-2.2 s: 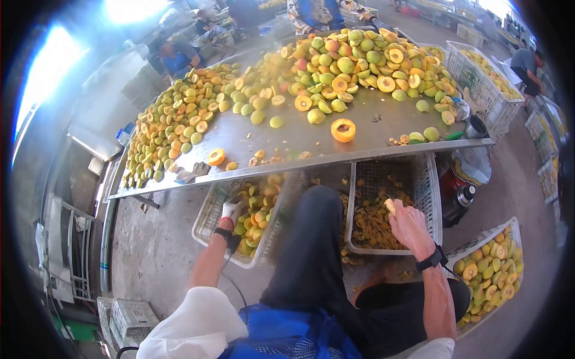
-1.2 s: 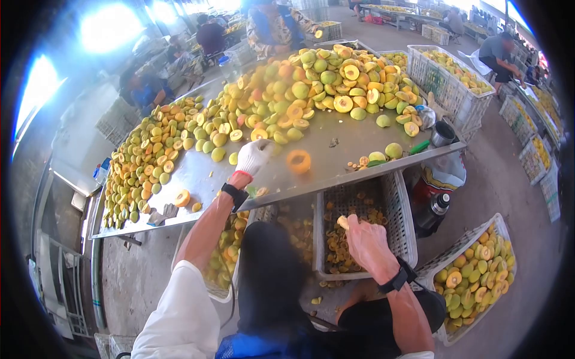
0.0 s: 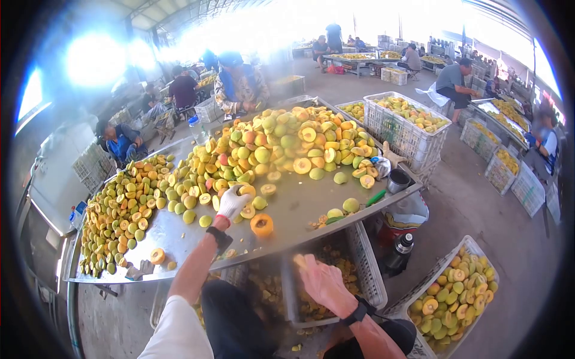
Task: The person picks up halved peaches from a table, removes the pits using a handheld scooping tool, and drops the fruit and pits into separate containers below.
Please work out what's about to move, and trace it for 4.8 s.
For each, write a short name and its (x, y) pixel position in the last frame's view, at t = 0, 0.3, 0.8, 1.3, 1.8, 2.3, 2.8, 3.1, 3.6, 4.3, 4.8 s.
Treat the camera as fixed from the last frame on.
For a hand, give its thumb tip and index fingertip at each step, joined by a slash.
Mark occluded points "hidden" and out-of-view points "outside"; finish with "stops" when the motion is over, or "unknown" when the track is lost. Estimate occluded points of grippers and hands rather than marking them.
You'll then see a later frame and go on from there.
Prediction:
wooden-handled pitting tool: (299, 260) (292, 258) (302, 255) (300, 258) (299, 267) (309, 275) (311, 271) (322, 269) (318, 296) (317, 296) (294, 279)
yellow peach half: (246, 190) (269, 227) (288, 242) (288, 243) (295, 252) (306, 259) (309, 254) (306, 244) hidden hidden hidden
left hand: (251, 195)/(245, 185) (265, 229)/(271, 224) (270, 224)/(296, 230) (269, 229)/(293, 231) (283, 234)/(303, 243) (298, 238)/(317, 251) (291, 232)/(318, 242) (287, 227)/(314, 230) (192, 279)/(196, 274) (201, 225)/(199, 221) (208, 215)/(214, 216)
right hand: (305, 272)/(310, 266) (289, 268)/(295, 259) (296, 263)/(303, 257) (295, 264)/(302, 263) (292, 274)/(300, 276) (301, 281)/(305, 292) (302, 278)/(309, 275) (310, 281)/(321, 275) (319, 304)/(329, 302) (317, 303)/(325, 299) (296, 288)/(301, 279)

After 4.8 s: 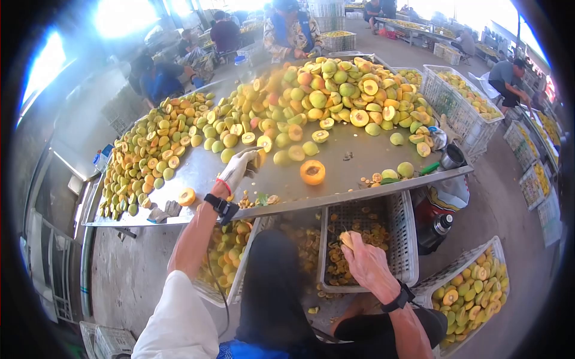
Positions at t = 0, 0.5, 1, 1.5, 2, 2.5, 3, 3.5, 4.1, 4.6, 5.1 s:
wooden-handled pitting tool: (346, 239) (350, 224) (349, 223) (345, 229) (341, 228) (357, 221) (362, 237) (368, 222) (360, 218) (349, 227) (366, 218)
green-skinned peach half: (257, 159) (335, 203) (344, 207) (343, 212) (342, 212) (352, 208) (313, 205) hidden hidden hidden hidden
green-skinned peach half: (282, 158) (282, 158) (282, 158) (282, 158) (282, 158) (282, 158) (282, 158) (282, 158) (282, 155) (316, 191) (356, 205)
left hand: (256, 154)/(261, 156) (316, 183)/(338, 194) (330, 184)/(354, 198) (329, 194)/(352, 206) (332, 189)/(354, 207) (332, 193)/(361, 202) (300, 189)/(325, 199) (211, 196)/(216, 192) (288, 162)/(284, 150) (308, 190)/(321, 180) (345, 197)/(368, 191)
right hand: (347, 249)/(353, 241) (345, 236)/(355, 231) (344, 227)/(346, 230) (344, 231)/(348, 258) (339, 239)/(341, 237) (349, 227)/(365, 231) (348, 241)/(361, 239) (361, 231)/(373, 230) (357, 225)/(365, 222) (343, 236)/(357, 236) (359, 224)/(371, 228)

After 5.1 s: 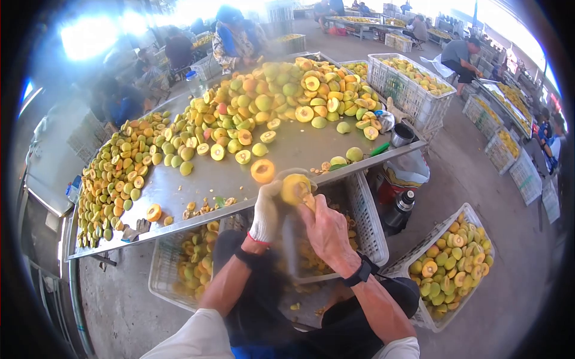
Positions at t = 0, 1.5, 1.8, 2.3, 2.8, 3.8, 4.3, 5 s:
wooden-handled pitting tool: (308, 200) (306, 208) (300, 210) (308, 206) (305, 210) (309, 231) (324, 238) (324, 240)
green-skinned peach half: (296, 188) (290, 191) (285, 195) (292, 192) (292, 196) (306, 217) (326, 226) (318, 227)
left hand: (281, 182)/(304, 174) (277, 184)/(294, 180) (277, 187)/(290, 182) (278, 186)/(295, 181) (278, 186)/(295, 184) (304, 202)/(315, 215) (329, 211)/(331, 223) (321, 200)/(332, 226)
right hand: (302, 206)/(315, 209) (296, 213)/(306, 213) (289, 217)/(301, 218) (296, 213)/(306, 213) (292, 217)/(303, 216) (304, 242)/(307, 241) (316, 243)/(334, 259) (320, 241)/(333, 261)

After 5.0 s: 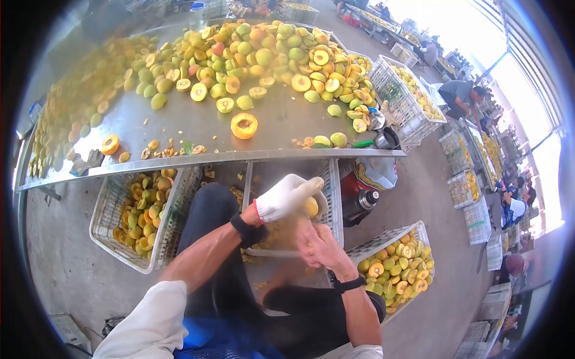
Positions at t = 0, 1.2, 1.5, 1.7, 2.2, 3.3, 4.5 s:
wooden-handled pitting tool: (305, 220) (317, 203) (304, 205) (295, 197) (285, 185) (308, 170) (295, 186)
green-skinned peach half: (309, 206) (210, 155) hidden hidden hidden hidden hidden
orange peach half: (233, 84) (233, 84) (233, 84) (233, 84) (235, 84) (296, 150) (298, 171)
left hand: (322, 180)/(320, 208) (195, 124)/(224, 136) (145, 163)/(143, 163) (158, 138)/(155, 136) (234, 87)/(226, 82) (295, 149)/(307, 142) (290, 137)/(311, 165)
right hand: (302, 221)/(309, 244) (313, 211)/(326, 214) (301, 212)/(310, 209) (292, 205)/(303, 205) (281, 190)/(296, 193) (300, 177)/(308, 179) (295, 186)/(295, 216)

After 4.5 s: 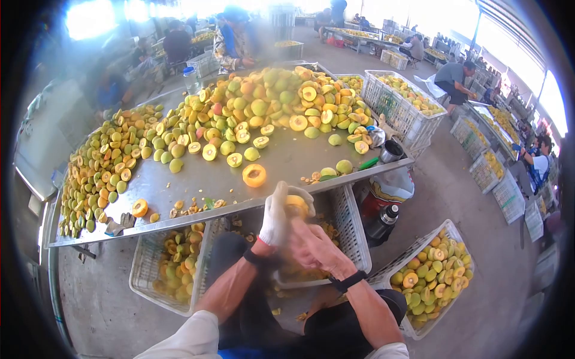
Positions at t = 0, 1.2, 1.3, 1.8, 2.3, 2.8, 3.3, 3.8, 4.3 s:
wooden-handled pitting tool: (297, 220) (311, 262) (310, 273) (300, 254) (293, 216) (285, 203) (294, 216) (292, 224) (292, 227)
yellow peach half: (209, 152) (209, 152) (209, 152) (212, 149) (223, 159) (258, 190) (277, 206) (277, 211) (282, 213)
left hand: (281, 180)/(307, 199) (169, 212)/(168, 206) (178, 189)/(178, 186) (215, 154)/(209, 146) (225, 157)/(226, 156) (250, 183)/(270, 175) (258, 186)/(284, 188) (257, 192)/(285, 197) (263, 199)/(287, 199)
right hand: (296, 220)/(303, 245) (311, 273)/(316, 268) (312, 278)/(316, 273) (303, 263)/(308, 256) (295, 227)/(300, 212) (276, 218)/(291, 208) (291, 226)/(302, 225) (286, 229)/(295, 228) (285, 231)/(289, 228)

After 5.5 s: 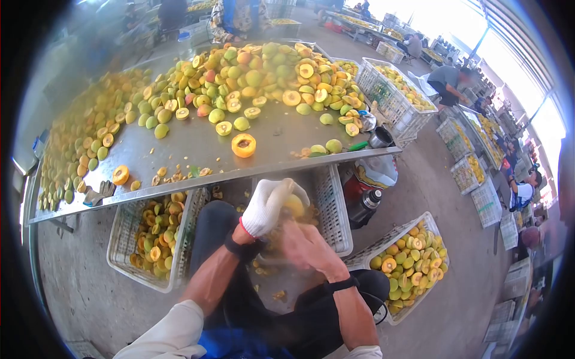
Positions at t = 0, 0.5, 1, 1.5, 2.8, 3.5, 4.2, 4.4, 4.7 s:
wooden-handled pitting tool: (289, 221) (310, 208) (293, 214) (289, 210) (304, 211) (299, 207) (289, 217) (288, 221) (288, 223)
yellow peach half: (293, 206) (269, 176) hidden hidden hidden hidden hidden hidden hidden
green-skinned peach half: (224, 128) (224, 128) (224, 128) (224, 128) (286, 191) (291, 187) (286, 200) (289, 206) (293, 209)
left hand: (290, 179)/(304, 202) (250, 158)/(274, 161) (152, 200)/(149, 201) (213, 129)/(209, 125) (284, 180)/(299, 180) (279, 170)/(299, 175) (274, 176)/(295, 195) (284, 179)/(300, 200) (289, 181)/(304, 204)
right hand: (287, 223)/(294, 245) (316, 204)/(304, 229) (288, 220)/(287, 232) (284, 216)/(287, 224) (298, 215)/(304, 211) (289, 208)/(298, 206) (282, 222)/(288, 215) (283, 229)/(287, 223) (284, 232)/(286, 230)

